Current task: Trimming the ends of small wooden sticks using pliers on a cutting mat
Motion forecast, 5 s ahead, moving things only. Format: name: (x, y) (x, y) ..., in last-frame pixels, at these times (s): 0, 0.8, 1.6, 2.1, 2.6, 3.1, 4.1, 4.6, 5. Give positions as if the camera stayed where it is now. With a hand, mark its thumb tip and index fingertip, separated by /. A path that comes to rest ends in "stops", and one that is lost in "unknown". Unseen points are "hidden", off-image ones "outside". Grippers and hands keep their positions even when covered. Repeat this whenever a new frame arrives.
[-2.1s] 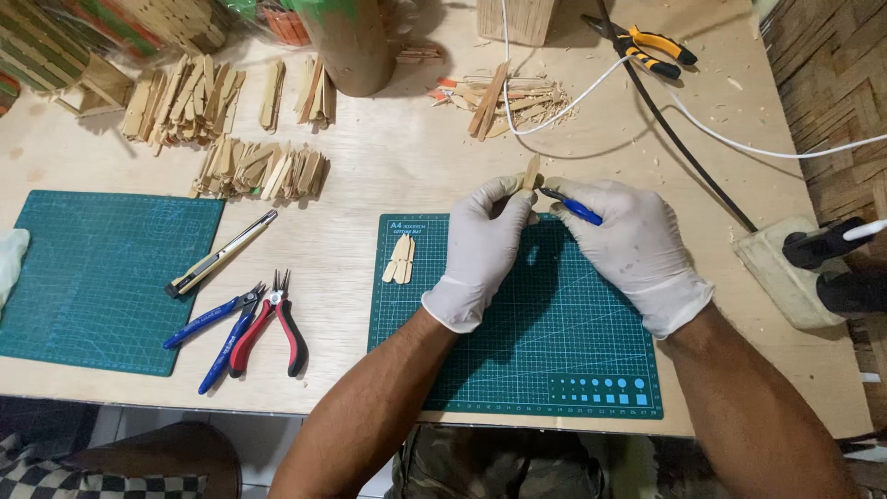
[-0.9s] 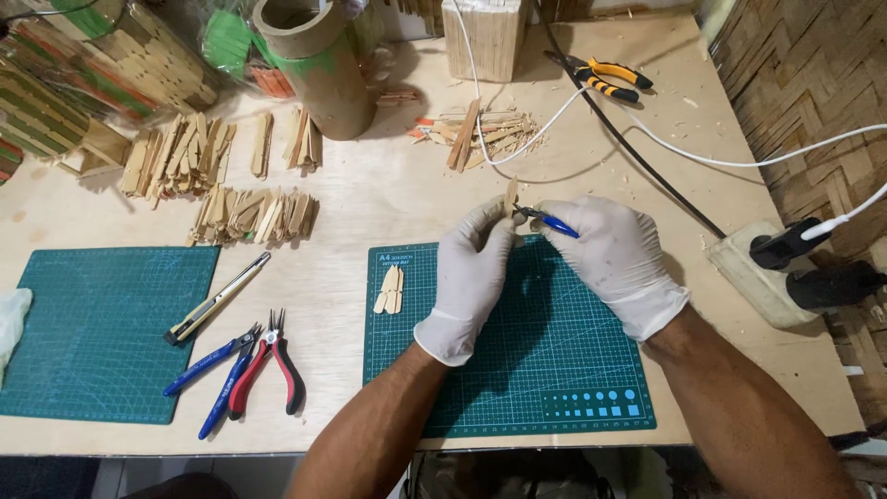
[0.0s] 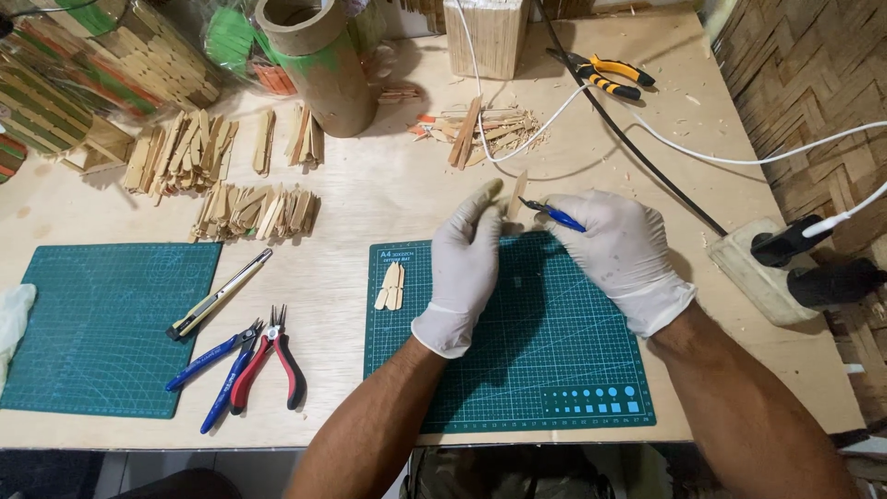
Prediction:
left hand: (500, 207)/(499, 180) (496, 195)/(494, 173) (524, 218)/(520, 195) (523, 219)/(519, 198) (519, 217)/(520, 196) (520, 217)/(517, 196) (519, 214)/(514, 193) stops
right hand: (540, 216)/(540, 209) (544, 214)/(548, 207) (535, 219)/(536, 206) (536, 222)/(535, 213) (536, 221)/(534, 210) (540, 216)/(537, 212) (515, 237)/(557, 236) (542, 225)/(559, 219) (534, 225)/(566, 223)

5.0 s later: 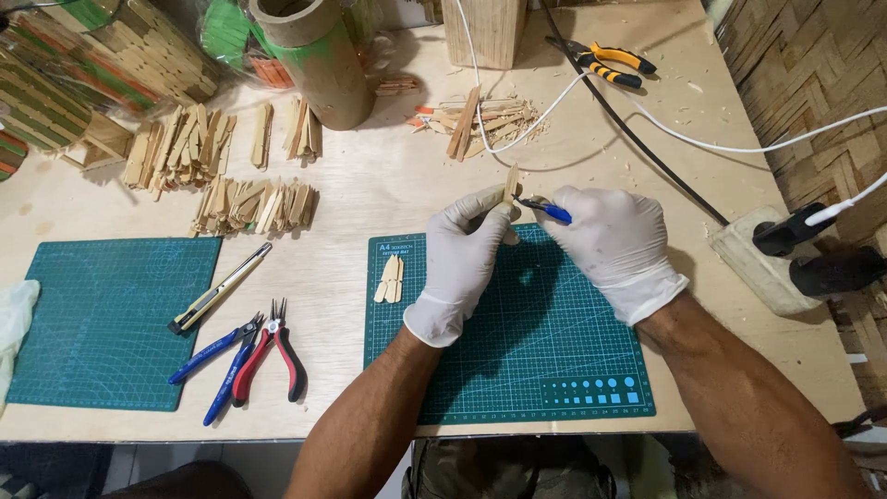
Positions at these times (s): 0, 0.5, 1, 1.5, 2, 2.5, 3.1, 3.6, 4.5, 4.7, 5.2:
right hand: (533, 217)/(565, 214) (526, 216)/(533, 182) (537, 214)/(545, 217) (534, 213)/(540, 218) (534, 212)/(544, 218) (533, 218)/(542, 215) (536, 212)/(554, 209) (534, 209)/(547, 212) (541, 214)/(549, 210) (535, 220)/(553, 205) (523, 230)/(552, 220)

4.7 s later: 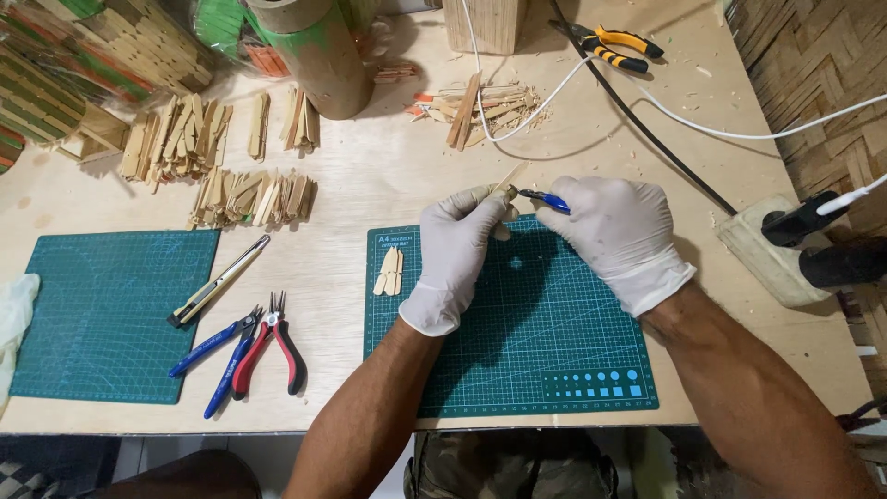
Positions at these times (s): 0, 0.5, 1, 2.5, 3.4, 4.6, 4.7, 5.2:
blue-handled flush cutters: (547, 200) (551, 196) (580, 166) (593, 159) (552, 201) stops
notched wooden craft stick: (506, 182) (508, 178) (526, 183) (530, 187) (506, 173) stops
left hand: (512, 195)/(514, 188) (513, 193)/(515, 186) (531, 195)/(536, 197) (536, 200)/(520, 186) (517, 192)/(512, 178) stops
right hand: (537, 211)/(555, 195) (525, 221)/(555, 211) (520, 185)/(530, 184) (526, 182)/(542, 178) (536, 202)/(528, 184) stops

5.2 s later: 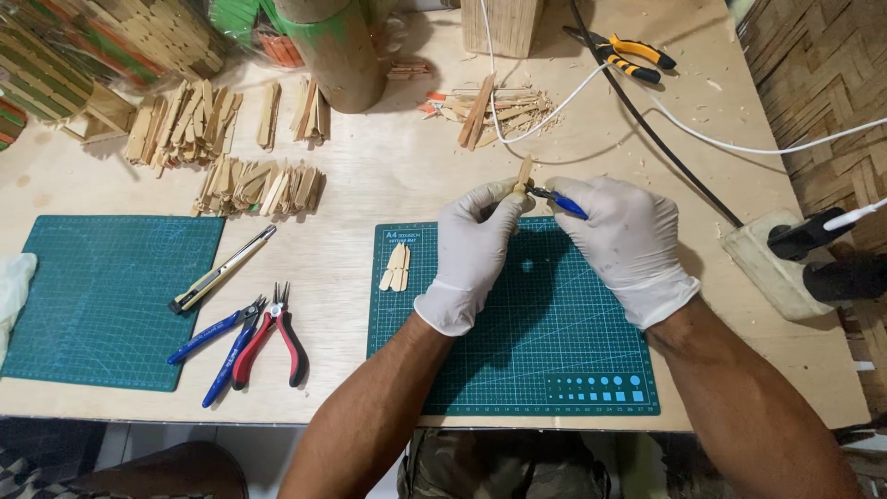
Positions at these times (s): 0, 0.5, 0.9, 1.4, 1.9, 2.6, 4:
left hand: (534, 198)/(529, 183) (530, 195)/(527, 180) (527, 197)/(524, 181) (525, 197)/(524, 180) (531, 189)/(523, 166) (517, 194)/(516, 166) (518, 195)/(522, 173)
right hand: (552, 208)/(548, 189) (552, 206)/(554, 190) (549, 207)/(562, 196) (545, 202)/(569, 201) (540, 202)/(542, 185) (551, 205)/(549, 188) (546, 207)/(568, 212)

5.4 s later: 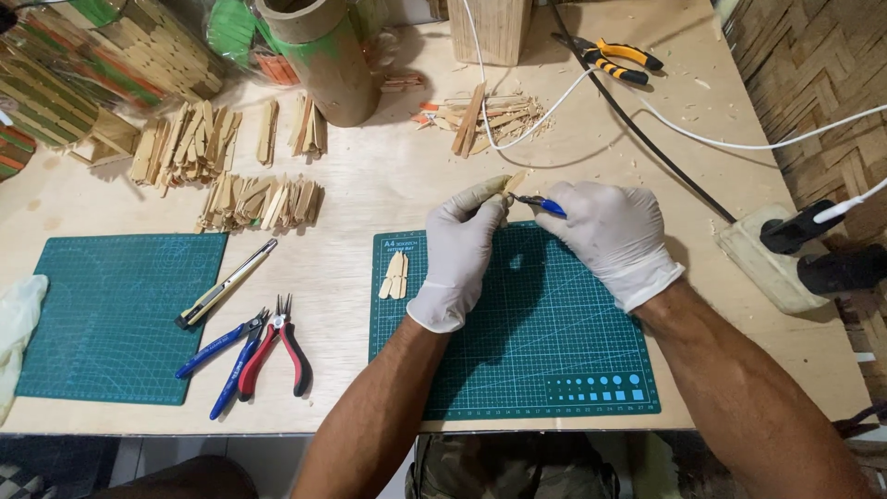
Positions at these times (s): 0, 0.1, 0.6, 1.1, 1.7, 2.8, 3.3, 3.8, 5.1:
blue-handled flush cutters: (545, 204) (545, 203) (566, 179) (566, 178) (574, 172) (600, 163) (592, 173) (591, 175) (580, 179)
notched wooden craft stick: (510, 186) (510, 184) (515, 178) (526, 188) (517, 179) (533, 196) (411, 270) (409, 278) (403, 276)
left hand: (508, 200)/(507, 179) (507, 200)/(506, 176) (515, 190)/(507, 175) (523, 196)/(518, 188) (519, 194)/(509, 185) (528, 208)/(527, 193) (406, 278)/(402, 277) (408, 294)/(387, 269) (281, 227)/(272, 214)
right hand: (538, 211)/(553, 200) (542, 212)/(550, 198) (522, 196)/(532, 186) (507, 197)/(527, 180) (532, 192)/(541, 188) (551, 175)/(564, 183) (571, 172)/(574, 142) (568, 170)/(571, 158) (556, 174)/(565, 160)

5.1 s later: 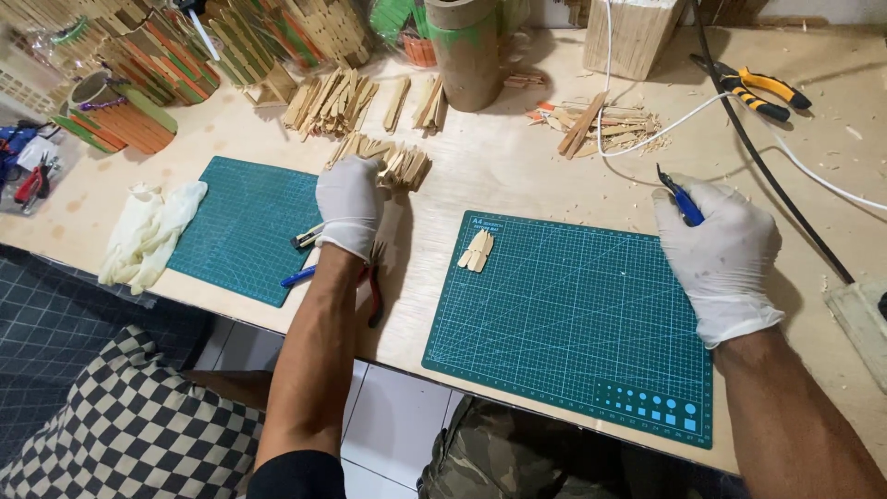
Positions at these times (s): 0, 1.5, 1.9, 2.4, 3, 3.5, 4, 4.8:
blue-handled flush cutters: (682, 200) (678, 196) (661, 203) (684, 196) (682, 201) (659, 215) (668, 211) (691, 198)
short wooden craft stick: hidden (581, 205) (611, 224) (583, 223) (595, 232) (594, 242) (596, 242) (591, 253)
short wooden craft stick: hidden (592, 208) (622, 217) (623, 236) (625, 239) (605, 244) (616, 237) (620, 229)
left hand: (386, 188)/(383, 174) (593, 239)/(586, 214) (636, 253)/(627, 237) (601, 235)/(609, 215) (613, 244)/(632, 234) (596, 207)/(633, 218) (614, 246)/(628, 246) (615, 230)/(629, 236)
right hand: (657, 189)/(671, 178) (615, 205)/(626, 209) (608, 215)/(627, 222) (618, 206)/(639, 196) (615, 204)/(636, 206) (612, 218)/(623, 202) (617, 216)/(629, 205) (625, 206)/(639, 199)

